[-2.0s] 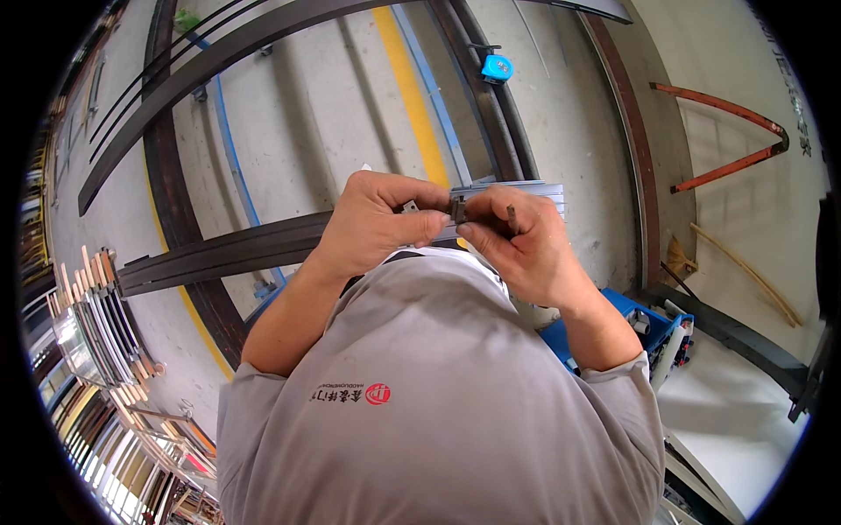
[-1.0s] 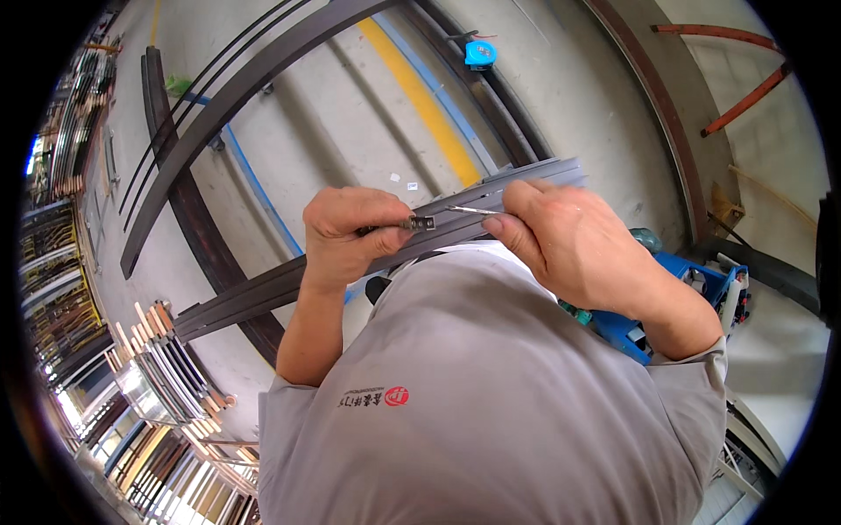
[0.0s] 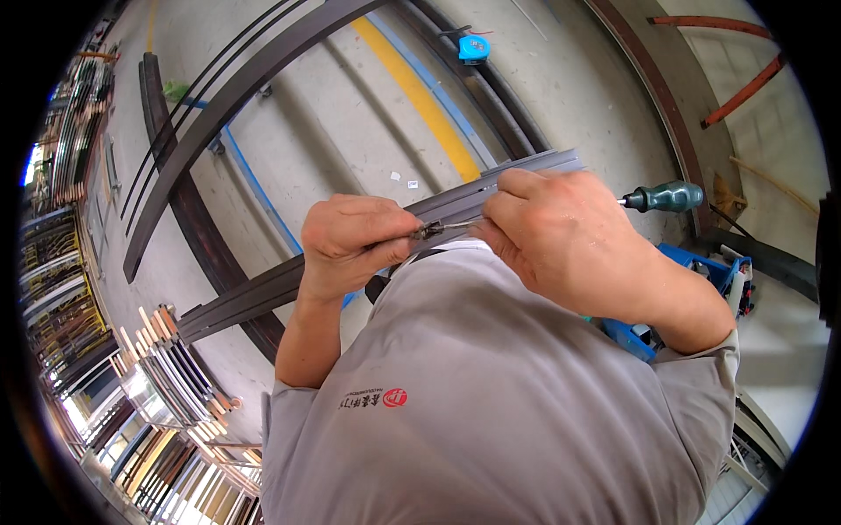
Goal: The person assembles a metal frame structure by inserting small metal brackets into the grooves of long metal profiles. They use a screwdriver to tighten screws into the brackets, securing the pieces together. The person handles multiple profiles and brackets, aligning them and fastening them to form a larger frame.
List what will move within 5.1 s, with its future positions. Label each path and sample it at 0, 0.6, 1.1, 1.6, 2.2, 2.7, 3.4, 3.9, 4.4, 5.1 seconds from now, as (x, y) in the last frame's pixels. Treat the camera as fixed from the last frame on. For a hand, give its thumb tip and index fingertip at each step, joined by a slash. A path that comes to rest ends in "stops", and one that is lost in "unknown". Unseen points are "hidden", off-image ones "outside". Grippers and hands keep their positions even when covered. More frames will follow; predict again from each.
green-handled screwdriver: (615, 203) (606, 204) (504, 208) (533, 203) (632, 375) (675, 336) (626, 195) (609, 164) (609, 161) (601, 168)
small metal bracket: (428, 231) (432, 228) (451, 213) (459, 204) (384, 199) (451, 197) (590, 196) (583, 161) stops
small metal bracket: hidden hidden (402, 226) (414, 217) hidden hidden (554, 201) (413, 192) (410, 192) (417, 188)
long grooved metal profile: (355, 253) (355, 253) (355, 253) (355, 253) (355, 253) (355, 253) (355, 253) (442, 222) stops
left hand: (421, 247)/(413, 226) (415, 239)/(417, 225) (435, 229)/(439, 218) (442, 221)/(451, 207) (373, 202)/(380, 188) (439, 197)/(446, 185) (570, 203)/(572, 197) (424, 183)/(420, 178) (419, 178)/(413, 173) (425, 176)/(420, 170)
right hand: (488, 235)/(513, 228) (496, 230)/(502, 217) (488, 225)/(480, 203) (473, 211)/(470, 206) (587, 454)/(541, 497) (626, 345)/(628, 327) (606, 200)/(608, 185) (588, 165)/(584, 156) stops

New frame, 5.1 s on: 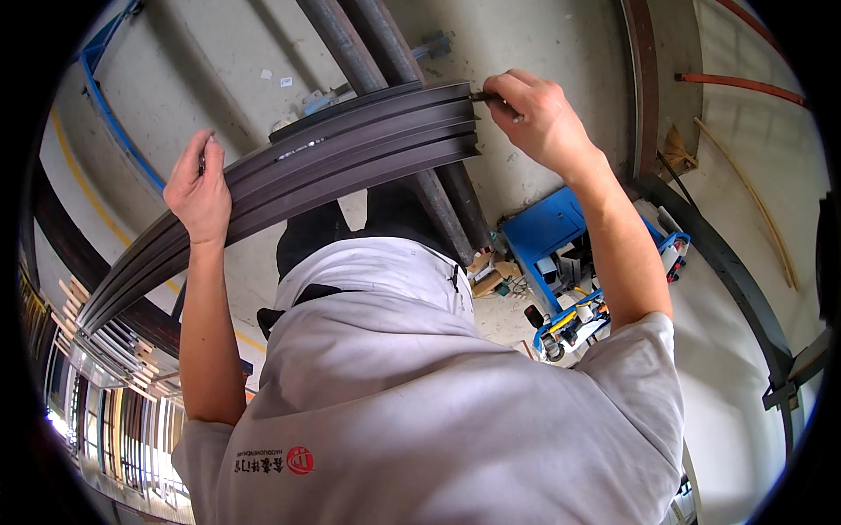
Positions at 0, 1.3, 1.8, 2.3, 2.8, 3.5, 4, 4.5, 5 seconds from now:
green-handled screwdriver: (520, 118) (523, 124) (520, 125) hidden hidden (516, 121) (514, 135) (512, 138) (513, 127)
small metal bracket: (482, 97) (481, 96) (480, 94) (480, 96) (479, 96) (468, 99) stops
right hand: (497, 102)/(489, 89) (499, 100)/(484, 88) (497, 99)/(482, 87) (494, 100)/(482, 86) (494, 100)/(482, 87) (481, 107)/(478, 88) (478, 97)/(478, 95) stops

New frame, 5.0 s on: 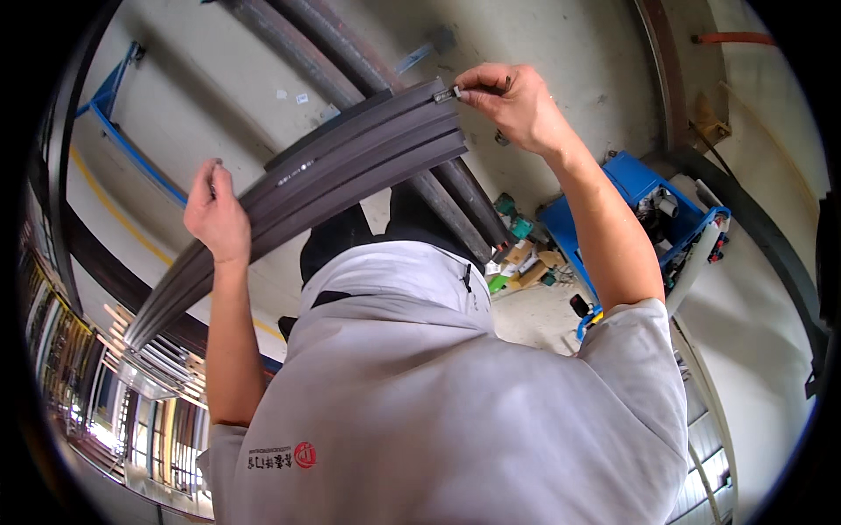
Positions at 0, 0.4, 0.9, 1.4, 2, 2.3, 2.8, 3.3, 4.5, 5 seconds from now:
green-handled screwdriver: (505, 115) hidden hidden hidden (467, 91) (468, 108) (475, 111) (579, 211) (616, 273) (566, 221)
long grooved metal profile: (276, 206) (289, 195) (312, 180) (314, 180) (299, 177) (296, 180) (293, 185) (289, 191) (269, 218) (282, 212)
left hand: (218, 167)/(215, 159) (422, 107)/(429, 90) (425, 115)/(433, 97) (426, 114)/(439, 90) (431, 110)/(437, 94) (434, 112)/(434, 96) (424, 113)/(427, 100) (426, 110)/(423, 103) (421, 96)/(459, 77) (425, 94)/(464, 76)
right hand: (461, 93)/(457, 84) (444, 101)/(443, 95) (439, 106)/(435, 94) (438, 105)/(434, 95) (433, 96)/(418, 102) (434, 96)/(424, 109) (436, 94)/(435, 102) (599, 108)/(582, 129) (624, 353)/(641, 321) (610, 285)/(633, 259)

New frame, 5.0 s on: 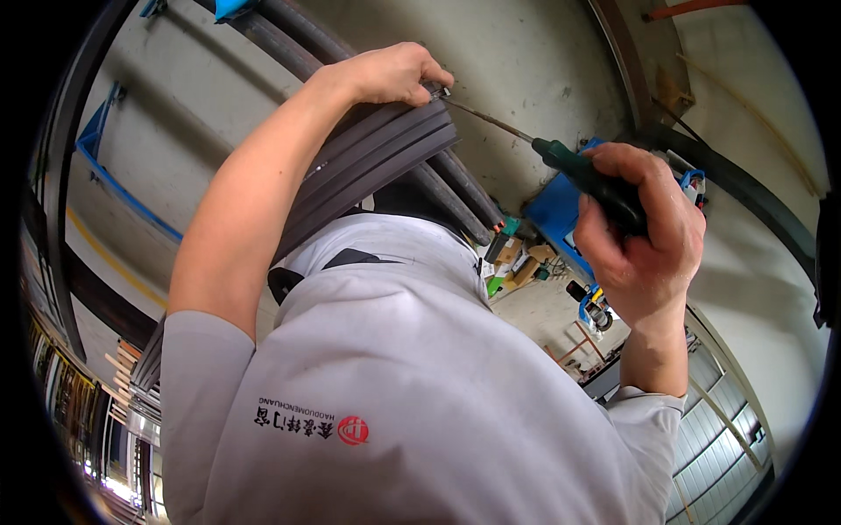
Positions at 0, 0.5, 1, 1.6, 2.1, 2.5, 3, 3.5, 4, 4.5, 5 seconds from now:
green-handled screwdriver: (552, 152) (542, 136) (536, 130) (520, 111) (518, 111) (519, 112) (518, 144) (515, 159) (519, 138) (517, 134) (502, 118)
small metal bracket: (440, 92) (441, 90) (439, 89) (440, 89) (438, 89) (440, 89) (439, 94) (424, 100) stops
long grooved metal profile: (296, 213) (303, 210) (305, 212) (304, 212) (304, 214) (304, 213) (289, 225) (279, 251) (258, 254) (253, 261) (263, 265)
left hand: (417, 96)/(447, 78) (418, 95)/(446, 77) (419, 96)/(448, 77) (419, 97)/(448, 77) (418, 98)/(447, 79) (419, 98)/(448, 81) (419, 100)/(444, 81) (401, 111)/(428, 84) (408, 109)/(410, 85) stops
right hand: (598, 197)/(607, 164) (598, 178)/(597, 142) (599, 172)/(594, 135) (554, 137)/(582, 85) (563, 143)/(578, 98) (562, 143)/(571, 97) (490, 105)/(479, 103) (435, 102)/(428, 91) (435, 106)/(430, 95) (432, 111)/(431, 102) (439, 107)/(430, 91)

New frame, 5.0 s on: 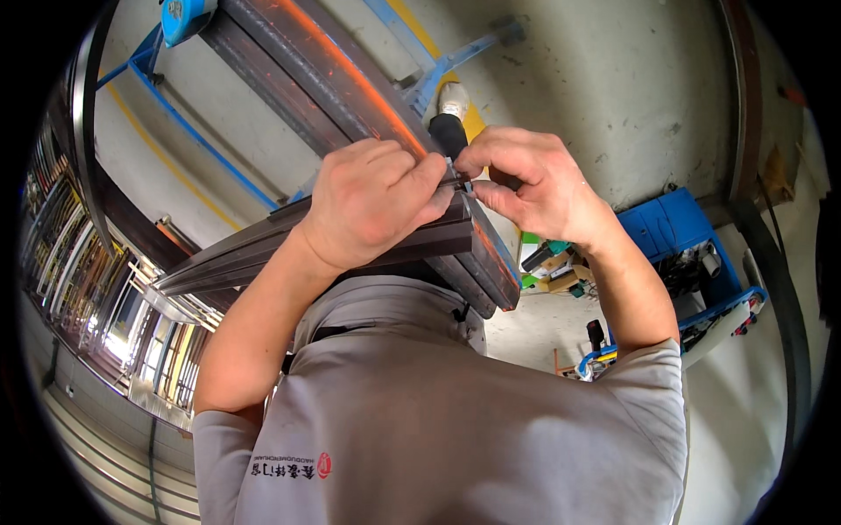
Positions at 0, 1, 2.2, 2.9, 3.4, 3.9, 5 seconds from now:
green-handled screwdriver: (552, 244) hidden (546, 310) (498, 431) (401, 499) hidden (203, 425)
small metal bracket: (457, 182) (455, 183) (436, 185) (418, 171) stops
small metal bracket: hidden hidden (294, 130) (237, 166) (237, 399) (211, 433) (177, 400)
long grooved metal profile: (282, 241) (286, 248) (209, 237) stops
left hand: (436, 189)/(440, 161) (433, 195)/(439, 163) (321, 127)/(335, 106) (201, 140)/(250, 124) (198, 384)/(217, 373) (203, 425)/(208, 420) (176, 402)/(176, 400)
right hand: (479, 190)/(470, 168) (478, 185)/(474, 174) (481, 210)/(465, 189) (420, 313)/(433, 276) (262, 416)/(265, 413) (221, 444)/(216, 445) (237, 466)/(215, 454)

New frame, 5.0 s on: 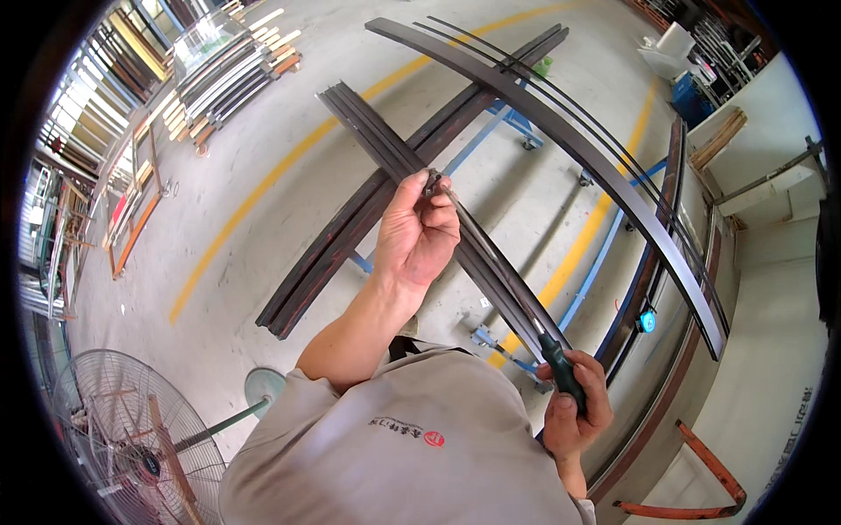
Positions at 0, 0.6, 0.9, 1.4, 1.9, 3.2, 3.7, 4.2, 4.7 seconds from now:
green-handled screwdriver: (532, 315) (544, 326) (540, 333) (615, 325) hidden (564, 200) (565, 222) (565, 248) (564, 278)
small metal bracket: (431, 184) (450, 187) (446, 188) hidden hidden hidden hidden hidden (487, 79)
left hand: (419, 170)/(425, 175) (426, 174)/(446, 170) (420, 176)/(440, 170) (631, 106)/(631, 111) (715, 224)/(712, 214) (697, 122)/(706, 118) unknown
right hand: (564, 401)/(577, 365) (568, 404)/(581, 371) (554, 410)/(570, 383) (620, 362)/(613, 325) (623, 339)/(613, 307) (592, 247)/(583, 232) (484, 77)/(484, 71) (452, 98)/(456, 92) (589, 345)/(603, 310)

